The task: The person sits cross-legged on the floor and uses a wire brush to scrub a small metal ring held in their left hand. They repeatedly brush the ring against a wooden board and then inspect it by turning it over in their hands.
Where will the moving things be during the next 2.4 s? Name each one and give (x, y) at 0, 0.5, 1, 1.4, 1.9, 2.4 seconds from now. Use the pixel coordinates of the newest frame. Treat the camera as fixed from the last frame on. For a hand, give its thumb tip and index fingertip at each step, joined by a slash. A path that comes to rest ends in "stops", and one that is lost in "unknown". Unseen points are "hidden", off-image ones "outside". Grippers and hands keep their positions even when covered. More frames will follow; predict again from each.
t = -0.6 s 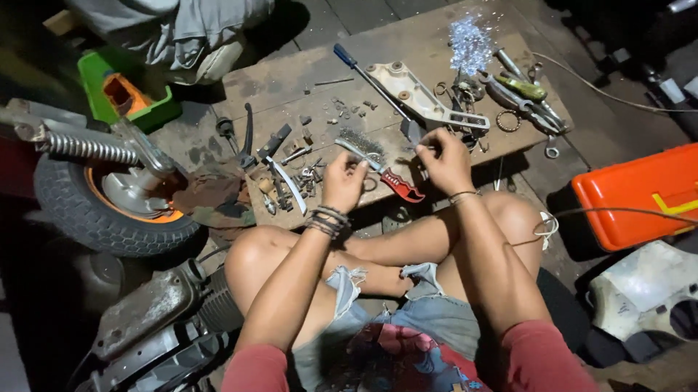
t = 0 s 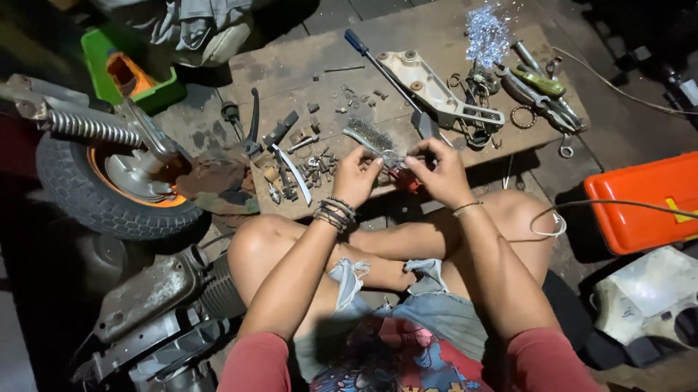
small metal ring: (389, 161) (383, 162) (378, 149) (383, 155) (388, 162) (383, 156)
right hand: (409, 160)/(413, 153) (412, 155)/(417, 148) (436, 140)/(440, 134) (430, 145)/(434, 138) (409, 159)/(415, 151) (408, 155)/(413, 149)

